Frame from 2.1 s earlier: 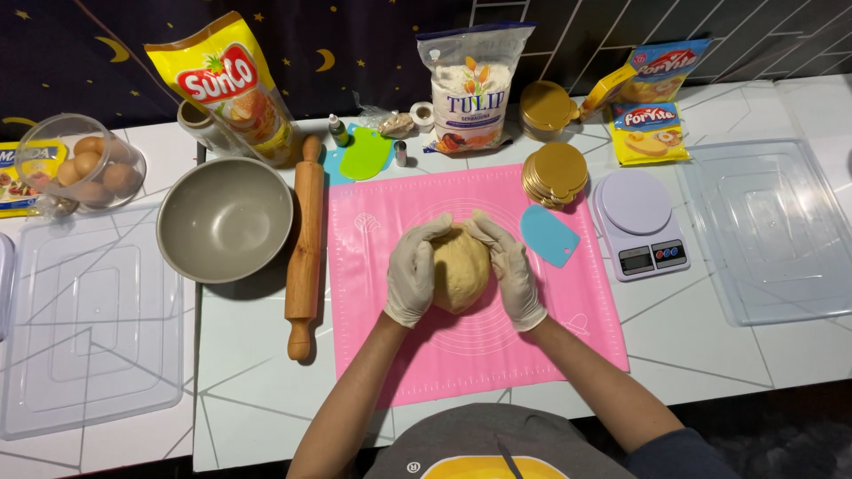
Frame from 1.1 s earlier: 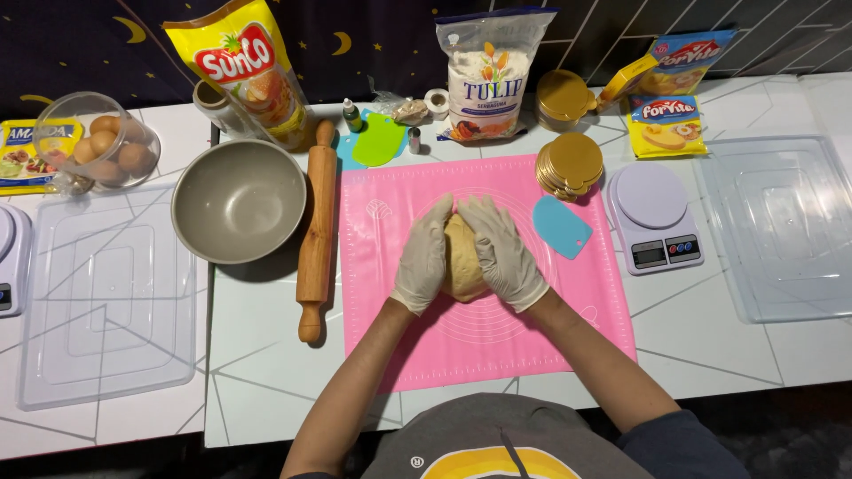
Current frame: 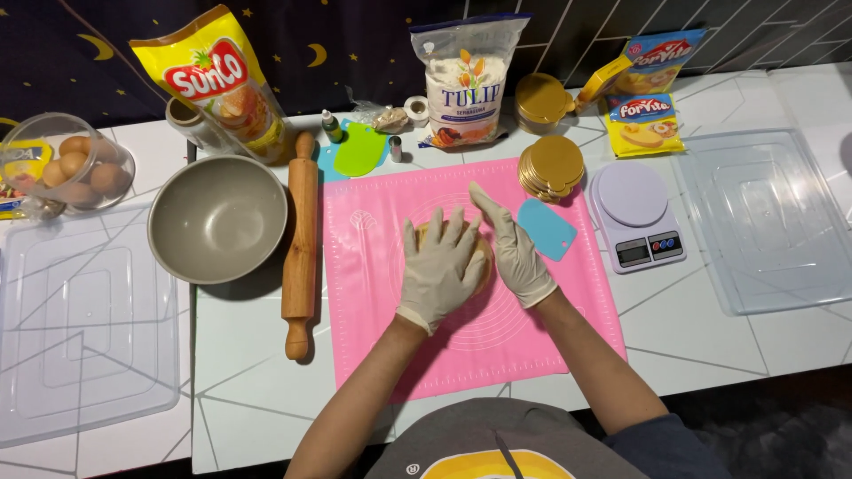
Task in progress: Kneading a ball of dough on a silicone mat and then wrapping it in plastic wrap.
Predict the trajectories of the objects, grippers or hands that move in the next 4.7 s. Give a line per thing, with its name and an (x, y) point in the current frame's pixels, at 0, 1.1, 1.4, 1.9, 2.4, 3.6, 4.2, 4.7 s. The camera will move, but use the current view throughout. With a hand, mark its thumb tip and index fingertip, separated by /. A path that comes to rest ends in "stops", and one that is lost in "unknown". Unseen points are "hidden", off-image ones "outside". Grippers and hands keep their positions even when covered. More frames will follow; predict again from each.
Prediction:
ball of pale yellow dough: (455, 257) (449, 263) (453, 266) (463, 283) (449, 251) (456, 259) (448, 275) (451, 275)
left hand: (482, 255)/(479, 219) (437, 239)/(413, 226) (455, 251)/(427, 233) (462, 265)/(447, 255) (389, 226)/(435, 224) (431, 240)/(417, 214) (439, 224)/(445, 221) (443, 245)/(444, 239)
right hand: (498, 209)/(465, 190) (460, 257)/(466, 220) (471, 240)/(473, 205) (456, 245)/(458, 255) (465, 194)/(439, 207) (481, 222)/(465, 227) (463, 240)/(451, 238) (466, 237)/(454, 232)

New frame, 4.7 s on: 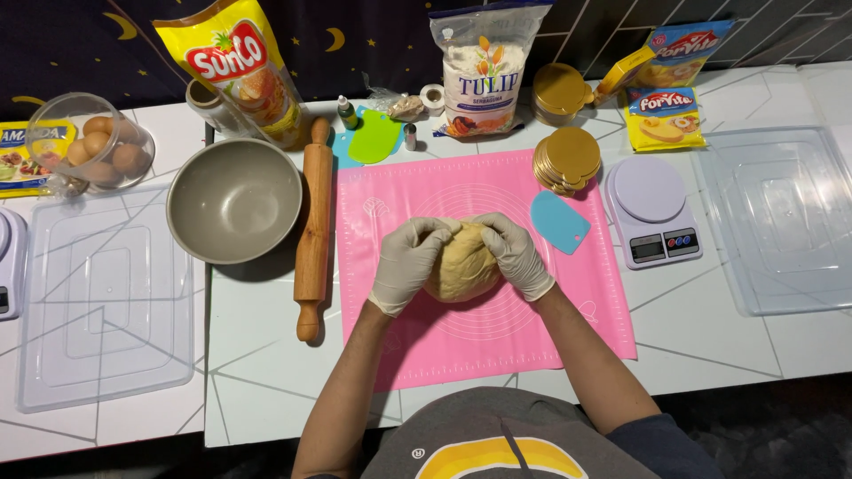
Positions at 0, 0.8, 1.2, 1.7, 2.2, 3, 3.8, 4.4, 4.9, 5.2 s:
ball of pale yellow dough: (462, 262) (460, 263) (458, 262) (459, 263) (460, 265) (450, 255) (472, 247) (468, 238) (466, 241) (465, 248)
left hand: (456, 232)/(457, 227) (448, 236)/(444, 207) (467, 239)/(464, 222) (454, 234)/(453, 213) (456, 246)/(453, 246) (428, 207)/(439, 213) (450, 210)/(482, 195) (509, 260)/(430, 206) (504, 276)/(437, 213) (477, 264)/(439, 210)
right hand: (478, 225)/(466, 220) (475, 234)/(466, 224) (476, 235)/(466, 225) (475, 232)/(465, 222) (473, 235)/(463, 225) (444, 308)/(462, 216) (446, 301)/(502, 199) (516, 197)/(459, 201) (468, 192)/(436, 200) (481, 220)/(459, 200)

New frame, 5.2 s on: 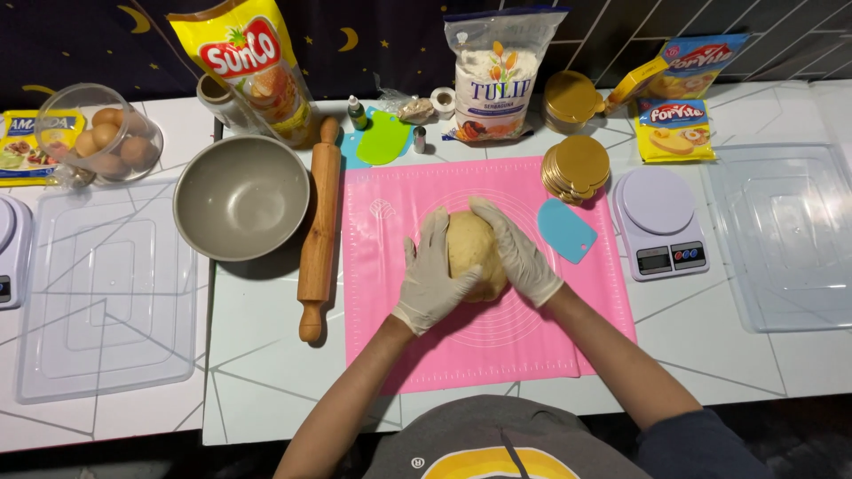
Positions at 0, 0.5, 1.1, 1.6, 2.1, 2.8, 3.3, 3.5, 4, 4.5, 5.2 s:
ball of pale yellow dough: (473, 255) (476, 257) (495, 250) (493, 256) (483, 256) (485, 254) (484, 254) (492, 252) (485, 256) (476, 253) (495, 245)
left hand: (484, 271)/(447, 216) (482, 218)/(497, 197) (516, 251)/(499, 198) (468, 237)/(490, 214) (472, 227)/(484, 205) (465, 235)/(468, 204) (501, 279)/(478, 201) (496, 278)/(476, 202) (488, 275)/(472, 204) (478, 251)/(468, 202) (510, 271)/(501, 217)
right hand: (490, 228)/(469, 207) (496, 253)/(502, 212) (551, 197)/(513, 179) (491, 250)/(489, 206) (459, 271)/(476, 220) (462, 315)/(477, 214) (470, 315)/(483, 213) (490, 304)/(494, 210) (536, 230)/(515, 207) (448, 304)/(460, 214) (524, 225)/(501, 190)

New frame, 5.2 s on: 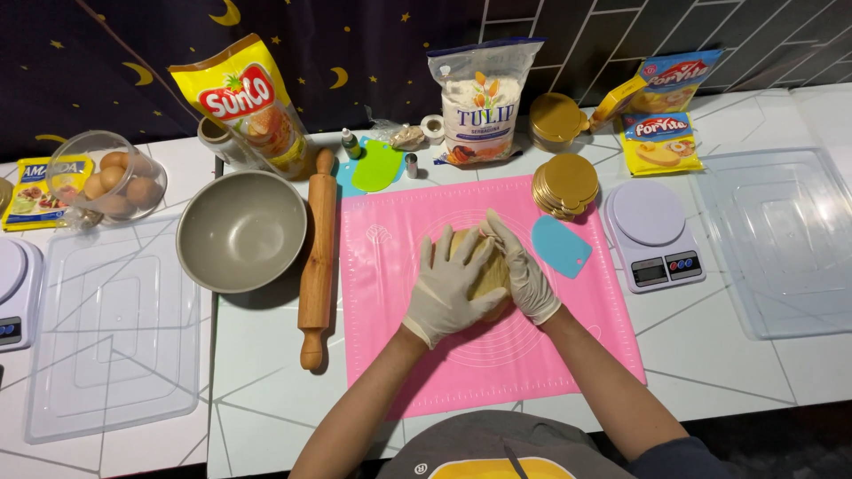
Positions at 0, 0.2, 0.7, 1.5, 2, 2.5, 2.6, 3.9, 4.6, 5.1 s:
ball of pale yellow dough: (479, 271) (480, 279) (476, 278) (451, 289) stops
roll of clear plastic wrap: (233, 146) (233, 146) (233, 146) (217, 140) (161, 132) (347, 226) (399, 252) (419, 294) (413, 292) (407, 294)
left hand: (504, 293)/(492, 240) (504, 271)/(493, 229) (494, 260)/(491, 231) (254, 160)/(237, 128) (169, 128)/(105, 113) (359, 261)/(309, 167) (406, 280)/(377, 196) (456, 328)/(385, 244) (446, 318)/(372, 244) (445, 324)/(367, 248)
right hand: (512, 248)/(489, 215) (524, 227)/(493, 222) (528, 253)/(497, 217) (514, 246)/(483, 226) (511, 248)/(480, 227) (444, 296)/(455, 228) (428, 308)/(442, 224) (452, 293)/(462, 287) (448, 296)/(455, 285) (466, 339)/(466, 329)

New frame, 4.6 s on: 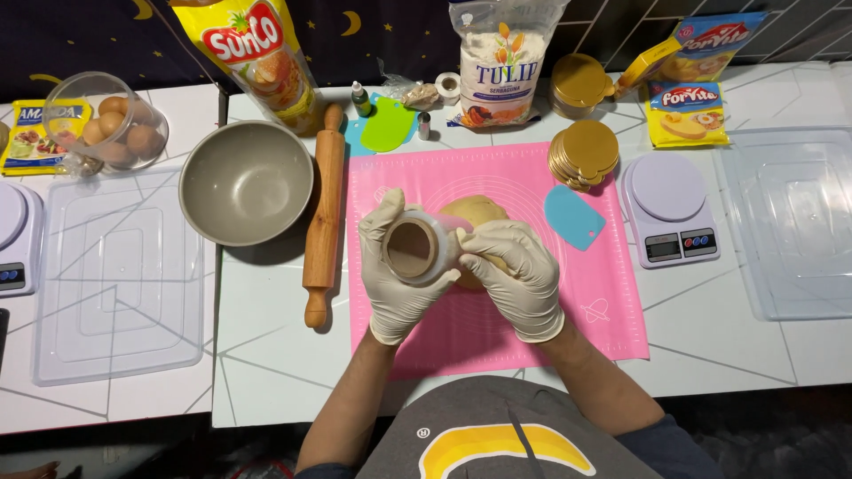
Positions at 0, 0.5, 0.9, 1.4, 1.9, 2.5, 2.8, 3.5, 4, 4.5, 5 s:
ball of pale yellow dough: (474, 230) (474, 230) (474, 230) (474, 230) (474, 230) (474, 230) (474, 230) (468, 239) stops
roll of clear plastic wrap: (423, 247) (419, 248) (421, 253) (464, 291) (437, 245) (411, 251) (407, 250) (402, 254) (400, 258) (394, 263) (394, 263)
left hand: (457, 276)/(382, 196) (456, 281)/(377, 199) (455, 288)/(376, 204) (415, 313)/(437, 228) (409, 233)/(441, 228) (423, 225)/(404, 220) (438, 229)/(355, 210) (423, 235)/(375, 223) (432, 247)/(370, 231) (418, 248)/(362, 243) (428, 248)/(383, 240)
right hand: (459, 255)/(467, 243) (477, 298)/(476, 289) (459, 258)/(463, 249) (503, 256)/(499, 258) (511, 208)/(504, 210) (506, 170)/(506, 171) (496, 191)/(503, 179) (448, 205)/(430, 205) (445, 243)/(435, 214) (442, 256)/(431, 215) (430, 242)/(416, 213)

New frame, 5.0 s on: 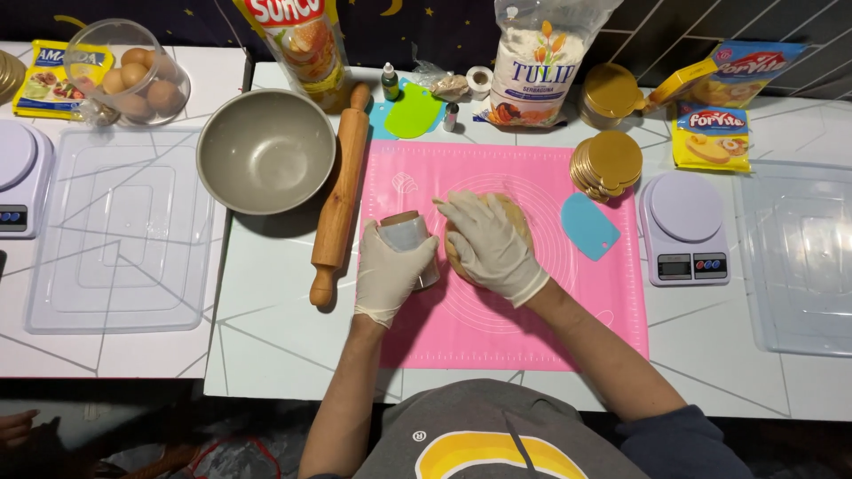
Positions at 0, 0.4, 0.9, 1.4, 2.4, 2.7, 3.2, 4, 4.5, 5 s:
roll of clear plastic wrap: (409, 250) (403, 251) (401, 257) (395, 258) (394, 263) (394, 263) (382, 264) (362, 287) (278, 312) (393, 280)
left hand: (446, 238)/(399, 226) (442, 227)/(415, 223) (432, 223)/(395, 222) (418, 228)/(373, 227) (419, 235)/(387, 227) (421, 236)/(371, 227) (406, 249)/(353, 233) (401, 276)/(334, 262) (287, 286)/(224, 288) (412, 255)/(372, 229)
right hand: (447, 233)/(436, 202) (427, 222)/(431, 222) (434, 242)/(438, 198) (459, 245)/(458, 203) (404, 236)/(409, 232) (403, 228)/(405, 229) (401, 176)/(397, 178) (422, 271)/(417, 227) (421, 289)/(423, 236) (485, 188)/(437, 177)

